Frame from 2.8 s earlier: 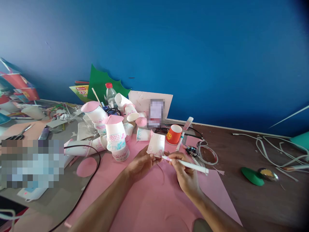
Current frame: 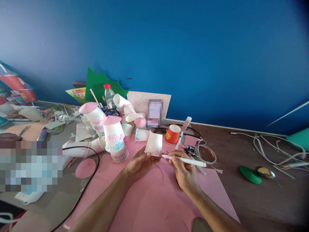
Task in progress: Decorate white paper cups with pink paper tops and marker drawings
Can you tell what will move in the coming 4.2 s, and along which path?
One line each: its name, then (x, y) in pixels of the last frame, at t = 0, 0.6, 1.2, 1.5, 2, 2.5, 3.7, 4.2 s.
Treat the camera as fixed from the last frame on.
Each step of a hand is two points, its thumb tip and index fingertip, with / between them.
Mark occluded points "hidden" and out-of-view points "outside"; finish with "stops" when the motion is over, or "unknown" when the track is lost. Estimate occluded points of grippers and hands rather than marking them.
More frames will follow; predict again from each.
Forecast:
white paper cup with pink markings: (154, 144) (154, 145) (153, 147) (152, 148) (153, 149) (146, 166) stops
white marker with pink tip: (184, 160) (195, 160) (169, 161) (167, 172) (163, 177) stops
pink paper circle: (85, 168) (85, 168) (85, 168) (85, 168) (85, 168) (85, 168) (135, 184) (171, 163)
left hand: (151, 153)/(157, 147) (150, 153)/(157, 145) (154, 157)/(154, 139) (154, 157)/(152, 139) (155, 159)/(150, 142) (147, 172)/(146, 161) (120, 180)/(118, 171) (144, 164)/(140, 153)
right hand: (173, 156)/(171, 155) (185, 152)/(180, 144) (172, 160)/(163, 149) (172, 170)/(160, 161) (173, 169)/(162, 160) (185, 154)/(179, 150) (167, 173)/(156, 160) (170, 163)/(165, 150)

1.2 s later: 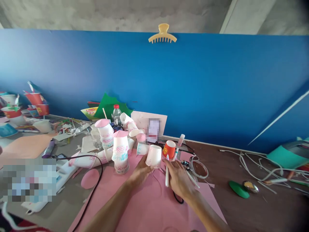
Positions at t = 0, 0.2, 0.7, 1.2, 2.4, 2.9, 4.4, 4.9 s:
white paper cup with pink markings: (154, 157) (153, 157) (154, 159) (148, 174) stops
white marker with pink tip: (167, 173) (165, 185) (162, 189) stops
pink paper circle: (90, 179) (90, 179) (90, 179) (90, 179) (138, 191) (169, 173) (167, 170) (167, 170)
left hand: (154, 166)/(154, 152) (154, 166)/(153, 151) (155, 169)/(151, 155) (148, 183)/(147, 172) (128, 183)/(124, 177) (146, 172)/(142, 163) (147, 183)/(148, 167) (148, 184)/(150, 169)
right hand: (170, 172)/(162, 162) (170, 182)/(159, 174) (170, 181)/(161, 173) (180, 166)/(176, 163) (165, 176)/(157, 168) (168, 170)/(164, 160) (184, 142)/(183, 144) (181, 138)/(183, 139)

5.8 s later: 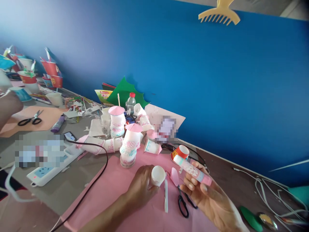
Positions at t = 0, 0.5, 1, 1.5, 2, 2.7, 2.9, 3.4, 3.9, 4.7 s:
pink and white glue tube: (193, 170) (169, 168) (163, 171) (176, 168) (176, 175) (179, 166) (169, 165) (169, 164) (171, 161) (160, 166)
right hand: (202, 181)/(195, 166) (167, 166)/(169, 171) (161, 170)/(165, 177) (173, 169)/(173, 169) (175, 172)/(177, 176) (177, 165)/(175, 165) (167, 164)/(167, 165) (168, 165)/(169, 168) (170, 161)/(170, 162) (161, 165)/(162, 167)

